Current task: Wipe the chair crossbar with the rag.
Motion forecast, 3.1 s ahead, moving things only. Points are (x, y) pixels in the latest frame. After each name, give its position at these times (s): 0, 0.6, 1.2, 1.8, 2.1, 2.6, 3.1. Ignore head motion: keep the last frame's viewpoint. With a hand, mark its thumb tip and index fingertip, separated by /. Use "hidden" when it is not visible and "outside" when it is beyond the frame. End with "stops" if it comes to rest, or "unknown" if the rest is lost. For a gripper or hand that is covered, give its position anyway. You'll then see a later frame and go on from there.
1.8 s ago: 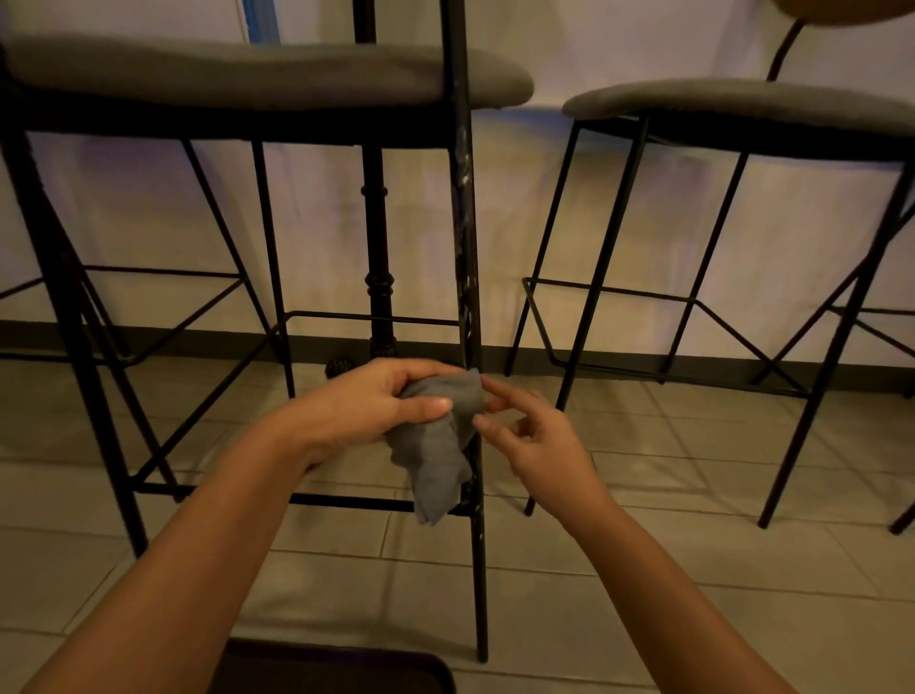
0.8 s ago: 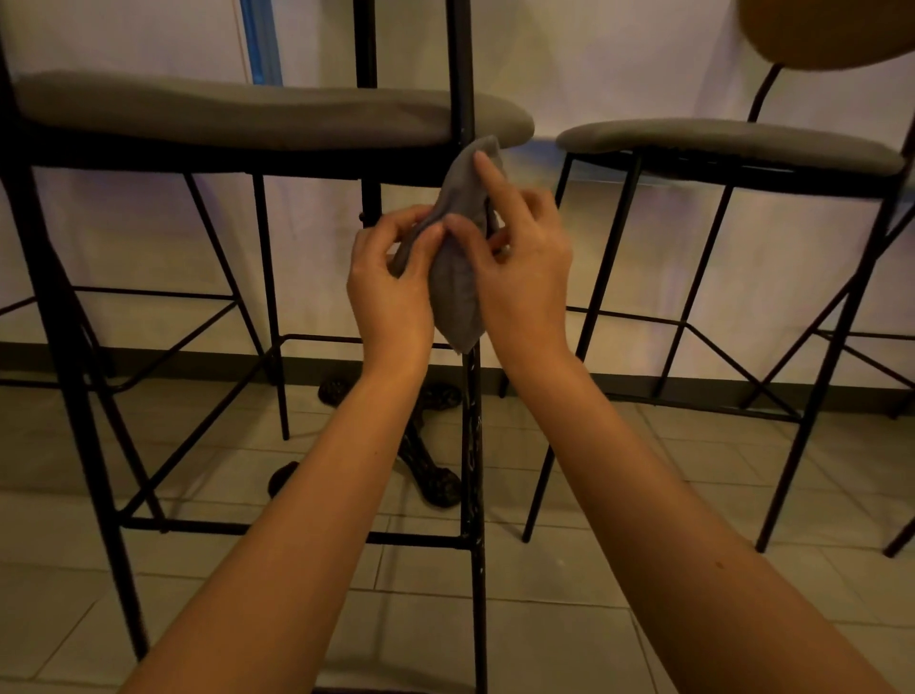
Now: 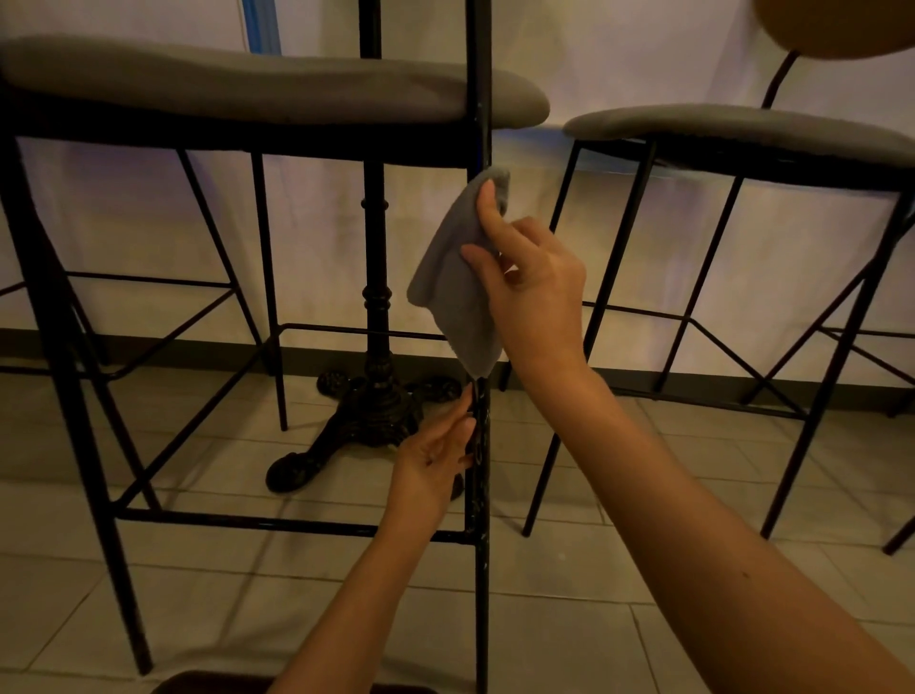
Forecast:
gray rag: (460, 275) (460, 246) (463, 252) (461, 273) (463, 298) (463, 349) (463, 388)
left hand: (475, 422)/(479, 389) (469, 424)/(477, 397) (466, 426)/(479, 400) (462, 425)/(481, 409) (454, 419)/(483, 407) (441, 417)/(476, 416) (433, 436)/(475, 438)
right hand: (472, 244)/(488, 183) (478, 206)/(485, 151) (467, 216)/(465, 165) (470, 245)/(465, 193) (471, 264)/(466, 217) (473, 325)/(466, 279) (474, 363)/(468, 316)

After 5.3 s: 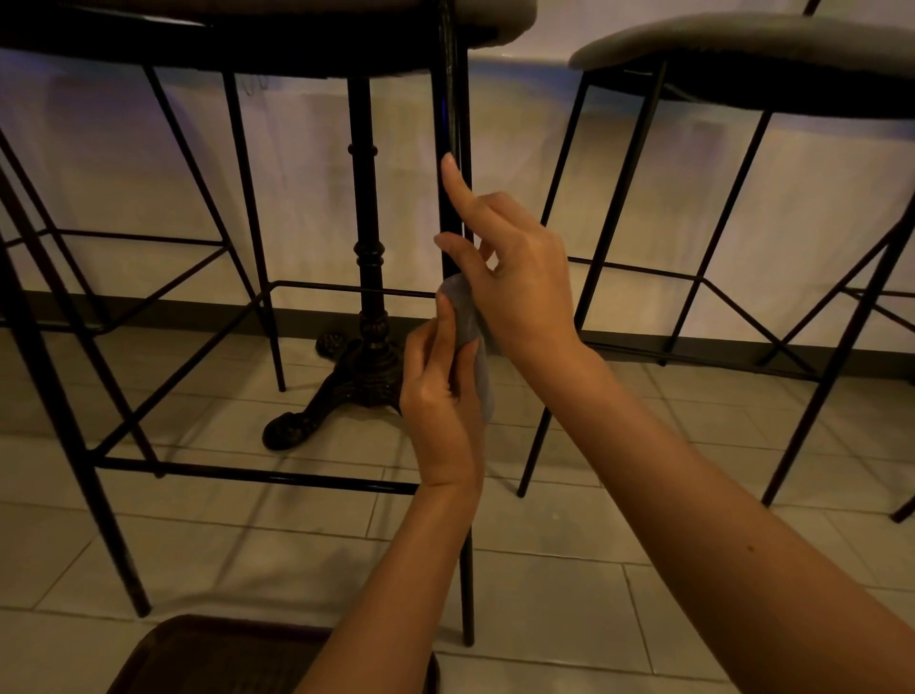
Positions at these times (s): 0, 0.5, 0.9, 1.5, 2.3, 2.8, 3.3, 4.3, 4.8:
gray rag: (469, 336) (471, 352) (472, 384) (470, 392) (471, 389) (472, 422) (471, 409) (470, 433) (470, 436)
left hand: (460, 332)/(459, 312) (452, 338)/(461, 327) (447, 372)/(459, 361) (466, 388)/(450, 355) (458, 376)/(452, 344) (455, 410)/(479, 401) (477, 409)/(453, 368) (463, 429)/(468, 407) (461, 430)/(462, 402)
right hand: (448, 231)/(457, 155) (445, 236)/(455, 164) (447, 236)/(456, 167) (445, 235)/(455, 166) (445, 290)/(460, 211) (446, 289)/(461, 211) (445, 287)/(463, 215) (440, 316)/(461, 225) (442, 324)/(464, 234)

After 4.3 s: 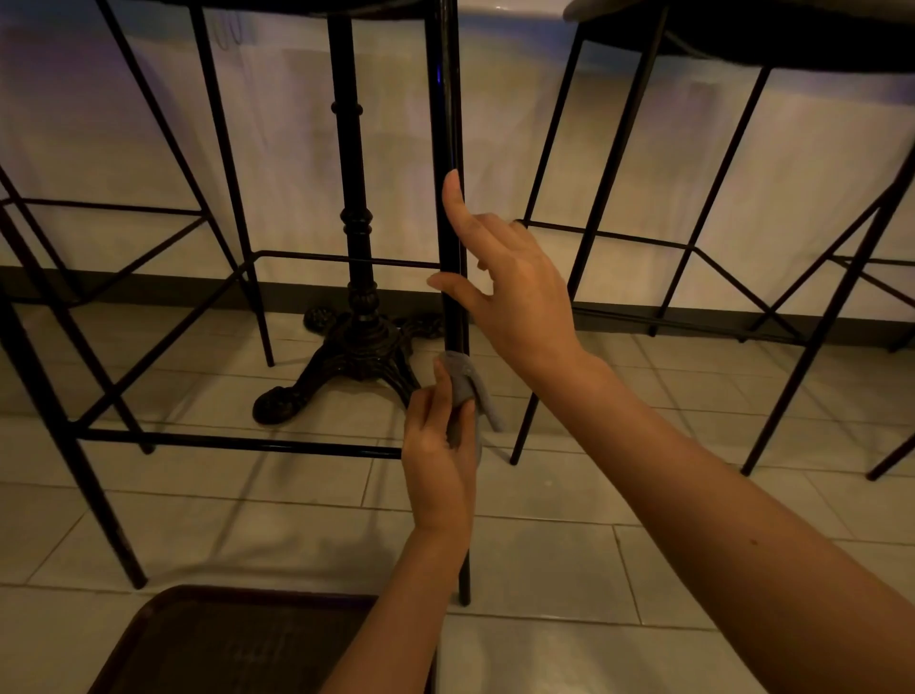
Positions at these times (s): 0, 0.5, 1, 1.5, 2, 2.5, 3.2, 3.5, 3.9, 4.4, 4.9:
gray rag: (466, 395) (467, 399) (472, 411) (475, 431) (479, 447) (474, 454) (454, 451) (453, 442) (452, 441) (449, 450) (448, 463)
left hand: (459, 391)/(464, 369) (457, 392)/(458, 364) (473, 420)/(456, 375) (474, 443)/(462, 392) (475, 459)/(455, 408) (466, 474)/(463, 414) (456, 435)/(452, 382) (462, 378)/(450, 314) (464, 376)/(451, 309) (463, 381)/(448, 317) (466, 379)/(443, 314)
right hand: (435, 273)/(456, 174) (437, 282)/(459, 185) (438, 277)/(459, 186) (438, 275)/(459, 184) (437, 275)/(457, 187) (441, 279)/(460, 185) (446, 472)/(464, 430) (452, 448)/(460, 433) (446, 444)/(464, 416) (455, 449)/(466, 416) (459, 457)/(463, 428)

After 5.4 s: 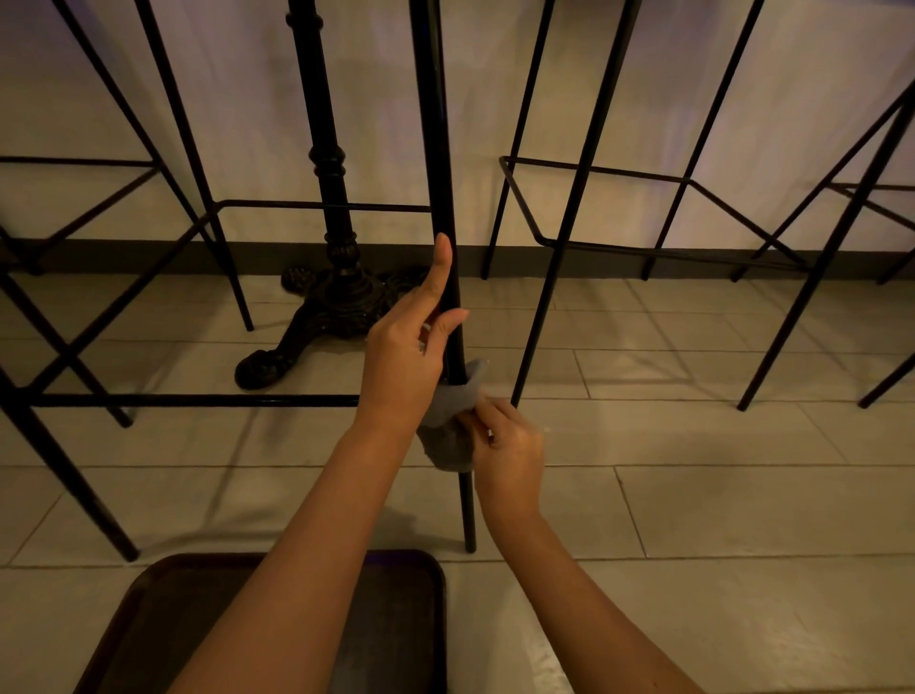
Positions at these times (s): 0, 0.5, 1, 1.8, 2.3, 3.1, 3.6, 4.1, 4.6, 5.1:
gray rag: (450, 418) (450, 417) (452, 437) (450, 438) (447, 436) (447, 453) (450, 463) (452, 469) (454, 480) (454, 501)
left hand: (463, 309)/(437, 236) (462, 310)/(438, 240) (458, 312)/(422, 244) (459, 310)/(435, 247) (466, 311)/(444, 247) (464, 313)/(442, 250) (467, 334)/(445, 276) (467, 348)/(447, 287) (465, 365)/(445, 306) (469, 373)/(446, 318)
right hand: (463, 412)/(461, 395) (467, 398)/(461, 384) (472, 423)/(466, 402) (465, 422)/(463, 393) (461, 407)/(470, 362) (461, 433)/(466, 396) (467, 444)/(467, 415) (468, 448)/(467, 418) (467, 459)/(467, 435) (471, 478)/(469, 456)

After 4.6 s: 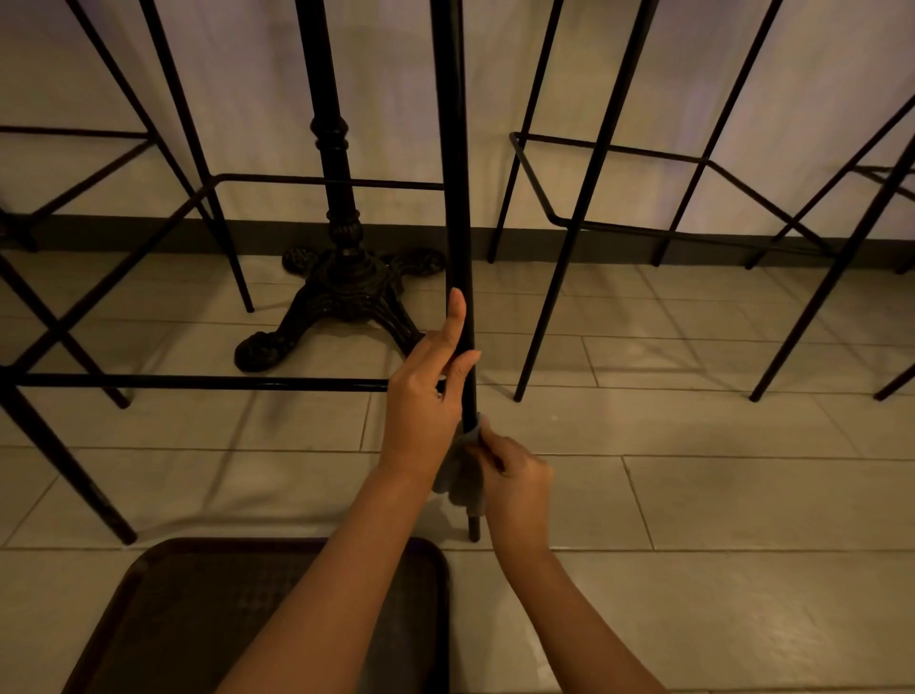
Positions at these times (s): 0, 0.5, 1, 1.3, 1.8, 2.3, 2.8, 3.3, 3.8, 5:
gray rag: (460, 469) (459, 490) (458, 505) (457, 506) (456, 508) (456, 523) (464, 449) (461, 473) (427, 485) (381, 459)
left hand: (475, 349)/(456, 284) (480, 358)/(457, 297) (477, 360)/(457, 298) (476, 358)/(456, 298) (478, 359)/(456, 297) (475, 360)/(456, 299) (469, 360)/(456, 295) (476, 366)/(459, 295) (384, 366)/(395, 328) (386, 397)/(393, 407)
right hand: (474, 448)/(474, 423) (478, 467)/(476, 444) (478, 483)/(473, 459) (476, 489)/(475, 459) (476, 495)/(476, 465) (481, 498)/(472, 485) (476, 421)/(478, 398) (480, 438)/(475, 420) (448, 441)/(440, 416) (418, 414)/(440, 345)

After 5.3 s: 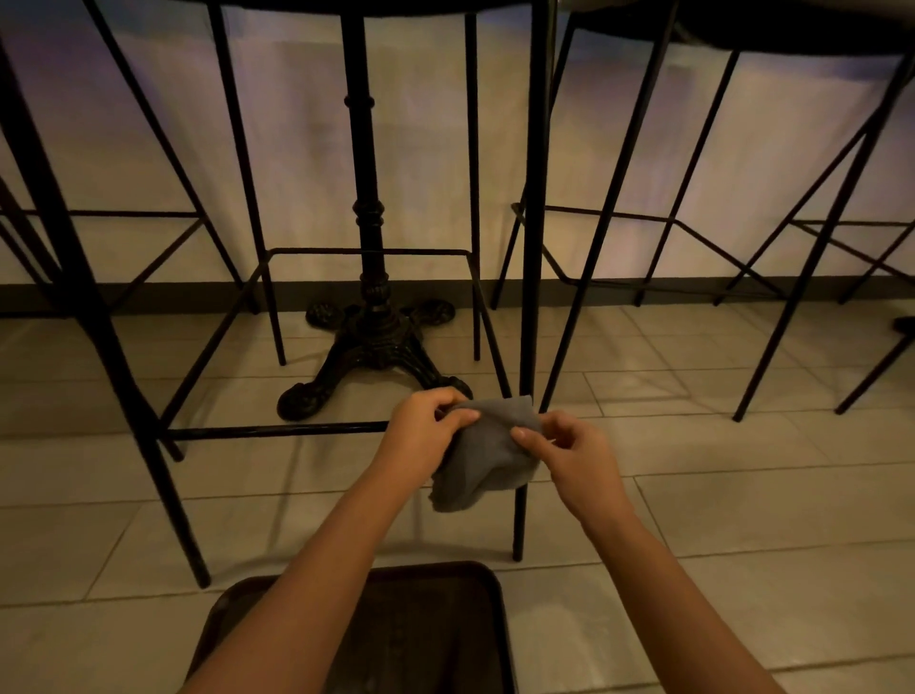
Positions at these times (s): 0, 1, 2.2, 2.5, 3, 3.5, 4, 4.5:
gray rag: (483, 449) (502, 431) (506, 436) (506, 428) (490, 465) (476, 438) (498, 424) (476, 435)
left hand: (475, 404)/(480, 406) (513, 392)/(517, 380) (514, 411)/(511, 385) (507, 413)/(513, 392) (489, 467)/(490, 454) (468, 426)/(473, 398) (488, 445)/(487, 419) (466, 426)/(469, 410)
right hand: (515, 427)/(515, 426) (548, 420)/(552, 406) (523, 351)/(536, 318) (522, 351)/(536, 317) (528, 373)/(545, 340) (497, 416)/(499, 413) (502, 367)/(542, 318) (524, 363)/(544, 306)

